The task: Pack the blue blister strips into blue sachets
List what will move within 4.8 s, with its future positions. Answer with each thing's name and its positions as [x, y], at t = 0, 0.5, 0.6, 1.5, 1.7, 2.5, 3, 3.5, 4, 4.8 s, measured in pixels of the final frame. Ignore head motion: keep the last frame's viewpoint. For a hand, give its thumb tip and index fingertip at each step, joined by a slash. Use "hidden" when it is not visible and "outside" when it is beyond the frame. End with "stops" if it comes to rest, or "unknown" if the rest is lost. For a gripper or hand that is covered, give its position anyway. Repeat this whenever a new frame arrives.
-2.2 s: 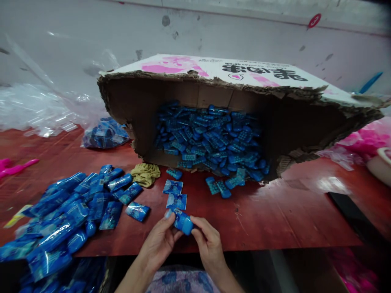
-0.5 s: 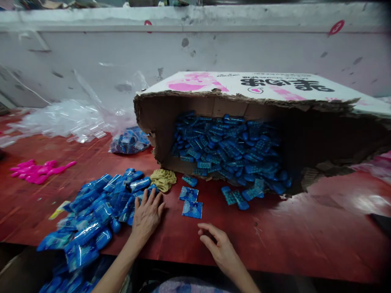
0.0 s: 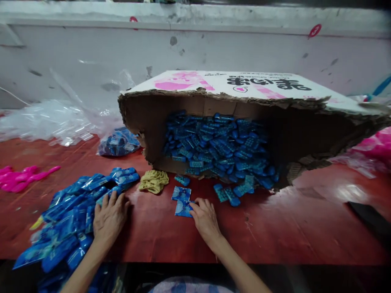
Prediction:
blue sachet: [185, 209] [183, 210] [184, 209] [191, 217] [193, 218] [189, 219] [190, 222] [188, 221] [191, 228] [179, 220]
blue blister strip: [221, 193] [221, 193] [221, 193] [221, 193] [221, 193] [213, 202] [207, 213] [203, 224] hidden hidden
left hand: [130, 202]/[127, 195] [182, 216]/[179, 212] [186, 215]/[183, 212] [196, 214]/[196, 217] [193, 216]/[192, 218] [185, 217]/[188, 225] [187, 219]/[189, 227] [187, 220]/[189, 223] [188, 226]/[193, 222] [175, 219]/[180, 216]
right hand: [194, 210]/[189, 205] [193, 206]/[191, 208] [194, 211]/[189, 212] [199, 213]/[199, 222] [199, 212]/[200, 222] [211, 200]/[210, 187] [209, 215]/[211, 200] [204, 233]/[206, 221] [199, 242]/[205, 209] [196, 234]/[195, 210]

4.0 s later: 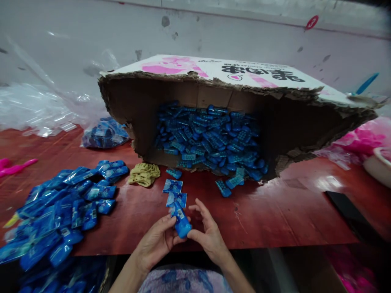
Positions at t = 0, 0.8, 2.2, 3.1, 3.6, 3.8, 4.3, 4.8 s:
blue sachet: [180, 220] [168, 212] [129, 190] stops
blue sachet: [177, 199] [177, 199] [179, 208] [177, 209] [177, 209] [177, 210] [178, 213] [178, 218]
blue blister strip: [223, 188] [223, 188] [223, 188] [204, 200] [194, 213] [193, 215] [188, 216] hidden
left hand: [178, 217]/[182, 213] [165, 212]/[169, 208] [182, 207]/[182, 208] [173, 212]/[175, 217] [174, 211]/[176, 217] [173, 211]/[176, 217] [175, 211]/[176, 211] [179, 220]/[183, 215]
right hand: [188, 232]/[195, 201] [186, 225]/[185, 202] [186, 206]/[185, 213] [203, 204]/[199, 195] [197, 222]/[189, 214] [197, 223]/[187, 218] [192, 225]/[185, 216] [188, 233]/[185, 209]

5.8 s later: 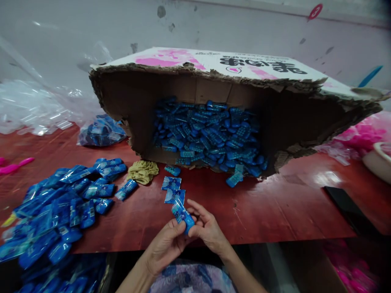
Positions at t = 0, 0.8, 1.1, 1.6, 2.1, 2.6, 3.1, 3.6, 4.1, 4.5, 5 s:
blue sachet: [183, 216] [113, 197] stops
blue sachet: [175, 196] [174, 196] [173, 197] [177, 209] [180, 209] [174, 206] [175, 205] [175, 210] [175, 211] [178, 217] [182, 218]
blue blister strip: hidden hidden hidden hidden hidden [183, 171] [197, 206] [194, 216] [189, 219] hidden hidden
left hand: [186, 221]/[192, 218] [124, 202]/[135, 195] [171, 206]/[169, 203] [181, 206]/[180, 209] [181, 206]/[180, 213] [172, 206]/[174, 214] [173, 206]/[177, 211] [172, 207]/[177, 214] [177, 208]/[178, 208] [179, 215]/[185, 206] [182, 220]/[189, 215]
right hand: [186, 235]/[187, 202] [182, 198]/[179, 196] [184, 200]/[180, 199] [184, 205]/[184, 213] [184, 189]/[185, 201] [189, 172]/[183, 169] [198, 211]/[194, 201] [195, 224]/[190, 213] [185, 224]/[183, 212] [187, 235]/[190, 200] [188, 237]/[190, 199]

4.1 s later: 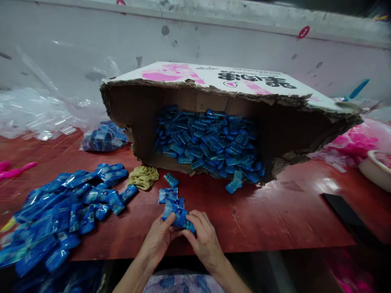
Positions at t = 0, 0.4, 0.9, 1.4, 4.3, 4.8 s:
blue sachet: [175, 216] [178, 222] [182, 223] [140, 212] hidden hidden
pile of filled blue sachets: [57, 216] [57, 216] [57, 216] [57, 216] [59, 223] [12, 267]
left hand: [177, 213]/[178, 214] [179, 221]/[185, 212] [182, 225]/[188, 221] [134, 214]/[145, 207] [14, 213]/[22, 205] outside
right hand: [185, 231]/[183, 218] [187, 241]/[190, 205] [187, 243]/[190, 205] [178, 221]/[174, 208] [89, 186]/[92, 177] outside

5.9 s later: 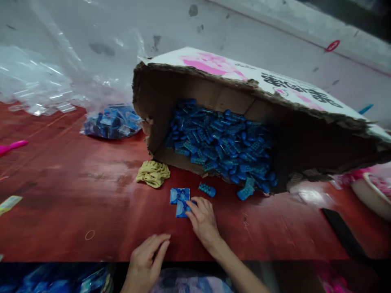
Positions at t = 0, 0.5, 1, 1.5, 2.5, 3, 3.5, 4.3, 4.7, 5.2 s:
blue sachet: [184, 209] [192, 211] [197, 224] [201, 224] [192, 217] [193, 220] [197, 219] [206, 231] [146, 211] [111, 189]
blue blister strip: [207, 190] [207, 190] [207, 190] [207, 190] [207, 222] [206, 225] [207, 225] hidden hidden hidden
left hand: [168, 244]/[171, 238] [191, 219]/[181, 214] [198, 222]/[194, 222] [202, 221]/[199, 223] [183, 214]/[185, 219] [186, 215]/[187, 218] [194, 216]/[192, 215] [203, 234]/[207, 226] [137, 216]/[153, 209] [184, 221]/[181, 216]
right hand: [185, 211]/[181, 205] [199, 213]/[196, 217] [201, 218]/[198, 222] [205, 216]/[206, 229] [213, 229]/[209, 218] [213, 235]/[207, 224] [207, 235]/[203, 222] [208, 247]/[206, 208] [198, 221]/[195, 209] [196, 206]/[194, 208]

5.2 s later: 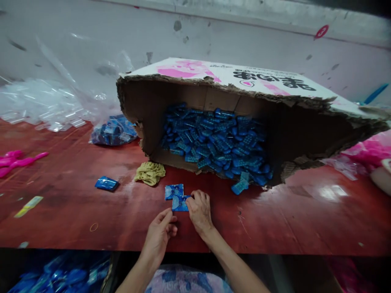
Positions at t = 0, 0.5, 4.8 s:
blue sachet: [181, 203] [182, 204] [152, 171]
left hand: [173, 213]/[172, 209] [178, 211]/[173, 208] [150, 171]/[151, 179]
right hand: [189, 201]/[187, 202] [191, 202]/[187, 204] [228, 197]/[234, 192]

